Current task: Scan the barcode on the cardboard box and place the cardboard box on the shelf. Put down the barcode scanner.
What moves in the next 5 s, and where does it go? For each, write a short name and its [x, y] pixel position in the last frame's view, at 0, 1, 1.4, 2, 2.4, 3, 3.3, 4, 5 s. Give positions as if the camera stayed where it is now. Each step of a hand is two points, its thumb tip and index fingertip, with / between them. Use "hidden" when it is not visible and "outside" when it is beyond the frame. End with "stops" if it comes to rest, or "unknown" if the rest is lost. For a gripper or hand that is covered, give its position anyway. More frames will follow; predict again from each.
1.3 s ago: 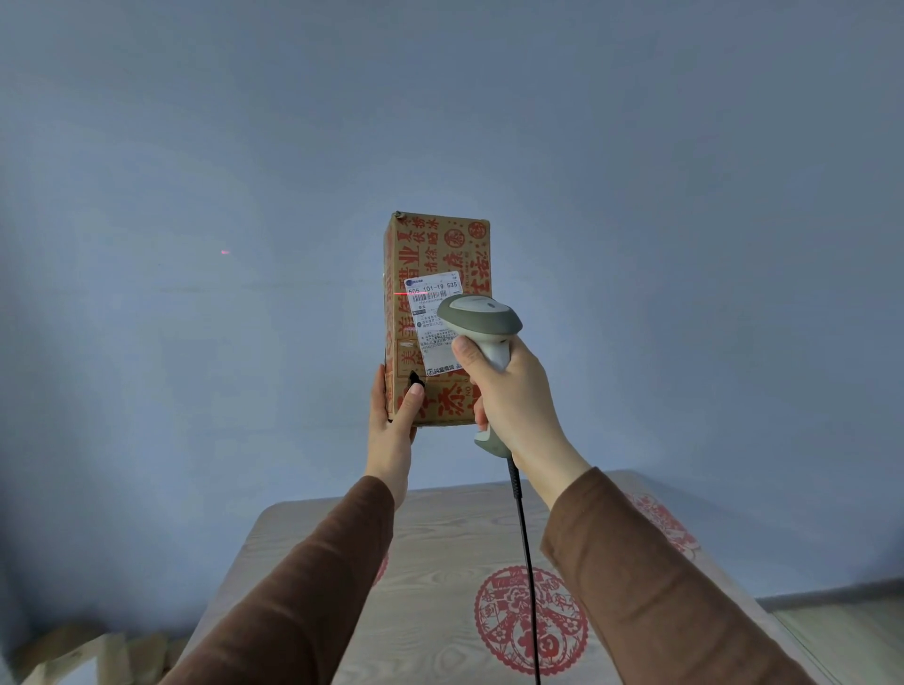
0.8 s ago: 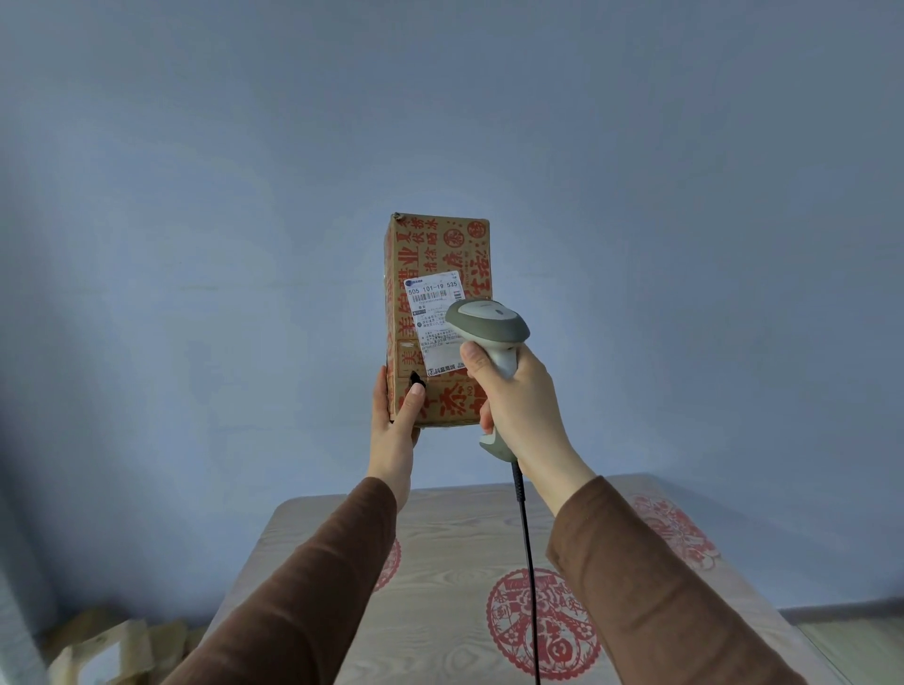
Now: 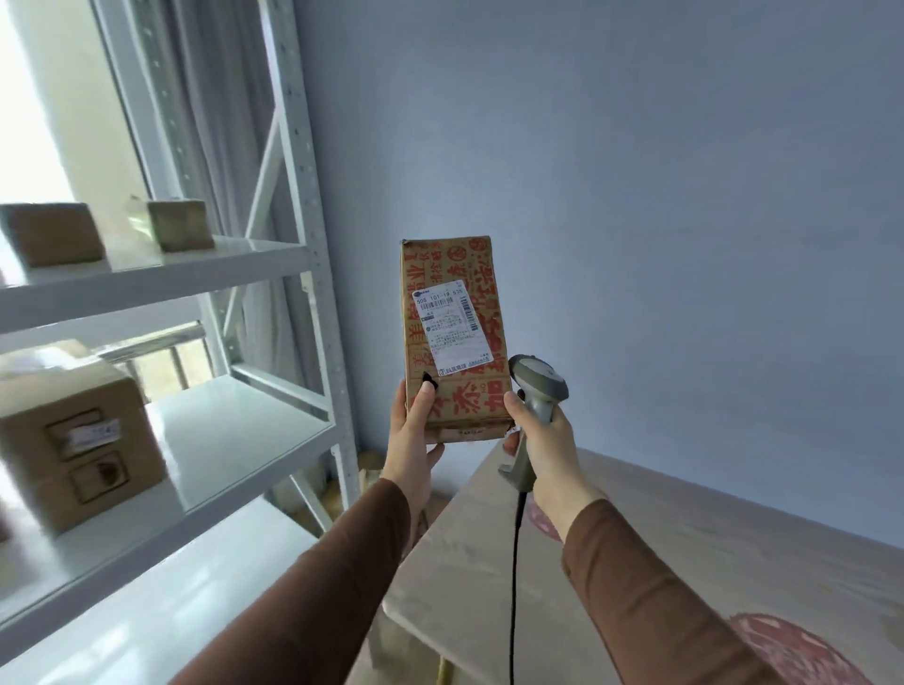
cardboard box with red print: [455, 339] [199, 378] [200, 377] [187, 368] [165, 384] hidden hidden hidden hidden
gray corded barcode scanner: [534, 410] [276, 397] [262, 390] [262, 384] [325, 400] [632, 609] outside outside outside
left hand: [433, 385]/[423, 377] [201, 394]/[216, 409] [197, 385]/[204, 406] [201, 377]/[161, 371] [303, 414]/[320, 423] [601, 650]/[626, 635] outside outside outside
right hand: [508, 391]/[510, 395] [253, 379]/[263, 396] [239, 380]/[245, 393] [242, 372]/[248, 382] [311, 383]/[320, 387] [614, 581]/[621, 583] outside outside outside

